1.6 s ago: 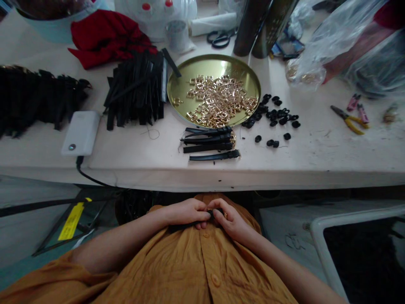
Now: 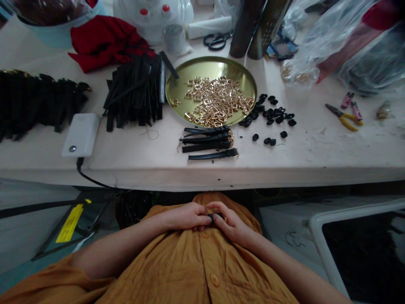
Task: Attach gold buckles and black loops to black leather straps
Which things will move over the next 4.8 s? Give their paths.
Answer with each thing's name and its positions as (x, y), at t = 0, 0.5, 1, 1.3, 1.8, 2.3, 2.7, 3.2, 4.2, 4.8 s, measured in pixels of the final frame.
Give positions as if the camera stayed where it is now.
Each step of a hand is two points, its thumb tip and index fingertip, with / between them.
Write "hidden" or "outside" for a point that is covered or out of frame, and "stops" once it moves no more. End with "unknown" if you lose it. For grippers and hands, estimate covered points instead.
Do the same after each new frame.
black leather strap with gold buckle: (208, 218) (209, 218) (209, 206) (210, 187) (213, 156) hidden hidden hidden hidden hidden
bunch of buckled black straps: (208, 143) (208, 143) (208, 143) (208, 143) (211, 143) (213, 141) (203, 137) (8, 99) hidden hidden
black leather strap: hidden hidden hidden hidden hidden hidden hidden hidden (160, 65) (216, 177)
left hand: (211, 220)/(205, 227) (210, 222)/(205, 228) (212, 211)/(210, 217) (216, 191)/(211, 195) (210, 160)/(203, 126) (203, 146)/(199, 136) (189, 143)/(188, 135) (21, 91)/outside (160, 76)/(160, 76) (228, 159)/(235, 151)
right hand: (214, 216)/(207, 208) (219, 213)/(213, 206) (215, 203)/(210, 196) (219, 182)/(213, 177) (223, 142)/(228, 130) (217, 150)/(224, 136) (226, 149)/(233, 134) unknown

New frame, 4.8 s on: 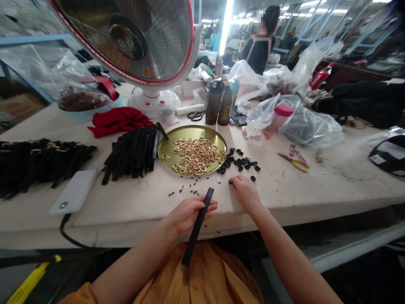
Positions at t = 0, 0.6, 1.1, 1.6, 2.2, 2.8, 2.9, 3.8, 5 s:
black leather strap: (198, 226) (190, 231) (181, 230) (187, 217) (180, 224) (182, 221) (183, 222) (170, 196) (169, 193)
small black loop: (231, 182) (223, 187) (213, 198) (211, 201) (205, 208) (205, 208) (204, 209) (182, 174) hidden
left hand: (208, 208)/(213, 199) (199, 212)/(206, 201) (198, 213)/(204, 210) (199, 209)/(202, 212) (199, 214)/(197, 222) (199, 213)/(198, 220) (199, 213)/(198, 220) (176, 176)/(181, 181) (172, 177)/(178, 179)
right hand: (233, 185)/(230, 183) (220, 188)/(224, 190) (213, 196)/(212, 195) (211, 201)/(213, 201) (207, 211)/(205, 206) (208, 206)/(207, 203) (206, 208)/(206, 204) (205, 154)/(206, 150) (160, 161)/(160, 160)

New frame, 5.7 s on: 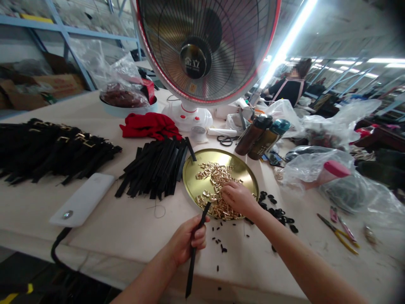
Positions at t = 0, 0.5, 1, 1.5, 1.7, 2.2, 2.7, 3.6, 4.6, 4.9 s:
black leather strap: (194, 248) (195, 253) (211, 283) (220, 300) (218, 294) (219, 298) outside (227, 302) outside (231, 299)
gold buckle: hidden (210, 190) (240, 270) (251, 289) (250, 292) (254, 274) (243, 293) (241, 294) (237, 301) (240, 294)
left hand: (201, 217)/(208, 222) (202, 219)/(205, 224) (240, 272)/(230, 267) (247, 288)/(240, 286) (242, 280)/(237, 280) (242, 282)/(238, 289) (245, 303)/outside outside outside outside
right hand: (223, 194)/(221, 194) (212, 192)/(210, 193) (242, 274)/(238, 247) (253, 297)/(244, 263) outside/(248, 268) (257, 281)/(254, 270) (252, 298)/(249, 293) (244, 301)/(240, 293) outside (249, 301)/outside

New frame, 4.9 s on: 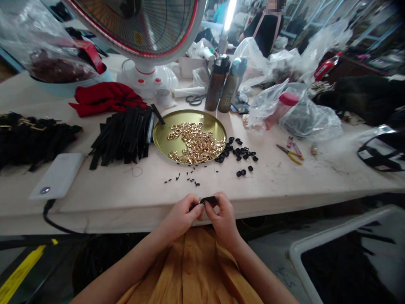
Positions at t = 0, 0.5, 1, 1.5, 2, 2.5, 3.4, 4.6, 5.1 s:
black leather strap: (194, 205) (198, 203) (197, 204) (197, 210) (199, 201) (199, 201) (196, 206) (190, 221) (192, 234)
gold buckle: (201, 201) (203, 200) (203, 200) (202, 206) hidden hidden (200, 203) (208, 213) (210, 229)
small black loop: (243, 172) (243, 172) (243, 172) (243, 172) (243, 172) (233, 178) (209, 200) (200, 218) (199, 233)
left hand: (204, 206)/(200, 212) (206, 203)/(200, 209) (207, 204)/(202, 210) (205, 210)/(200, 215) (209, 201)/(208, 206) (209, 200)/(208, 207) (201, 209)/(205, 197) (194, 225)/(192, 225) (197, 242)/(198, 236)
right hand: (207, 203)/(209, 206) (207, 200)/(209, 202) (209, 200)/(208, 203) (207, 207)/(208, 208) (236, 182)/(233, 181) (236, 176)/(234, 181) (207, 202)/(205, 203) (203, 214)/(212, 220) (202, 229)/(205, 227)

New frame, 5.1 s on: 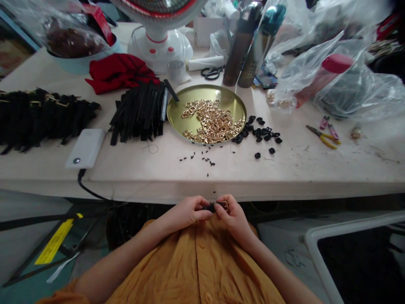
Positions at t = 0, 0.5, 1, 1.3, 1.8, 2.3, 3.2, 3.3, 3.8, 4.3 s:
black leather strap: (206, 208) (205, 219) (207, 222) (206, 224) (204, 221) (207, 228) (206, 229) (206, 229) (204, 220) (205, 225)
gold buckle: (224, 205) (220, 217) hidden hidden hidden hidden hidden hidden hidden hidden
small black loop: (213, 208) (210, 219) (211, 222) (211, 223) (209, 220) (210, 228) (209, 229) (209, 229) (209, 220) (209, 225)
left hand: (211, 215)/(211, 210) (208, 221)/(208, 223) (209, 223)/(210, 225) (208, 224)/(211, 226) (208, 227)/(209, 224) (207, 226)/(203, 234) (206, 228)/(202, 234) (207, 228)/(201, 234) (209, 223)/(203, 226) (210, 229)/(207, 232)
right hand: (216, 204)/(218, 203) (215, 219)/(213, 217) (214, 220)/(214, 220) (213, 221)/(213, 222) (213, 219)/(214, 220) (214, 226)/(213, 227) (213, 226)/(212, 227) (213, 227)/(212, 227) (214, 220)/(211, 213) (212, 227)/(207, 221)

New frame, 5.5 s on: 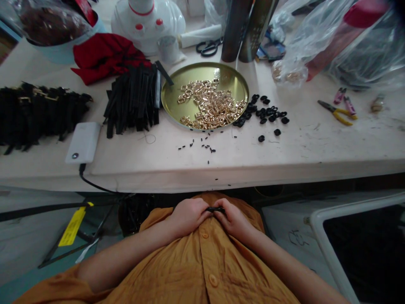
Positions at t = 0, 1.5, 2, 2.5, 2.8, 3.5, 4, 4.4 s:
black leather strap: (209, 209) (210, 214) (204, 211) (203, 211) (208, 217) (193, 218) (189, 220) (188, 221)
small black loop: (212, 209) (212, 214) (211, 212) (212, 212) (211, 217) (212, 216) (211, 220) (211, 220)
right hand: (216, 212)/(214, 209) (214, 218)/(208, 206) (216, 211)/(212, 201) (218, 208)/(212, 202) (215, 215)/(209, 205) (216, 211)/(210, 202) (214, 218)/(207, 208) (213, 216)/(207, 204)

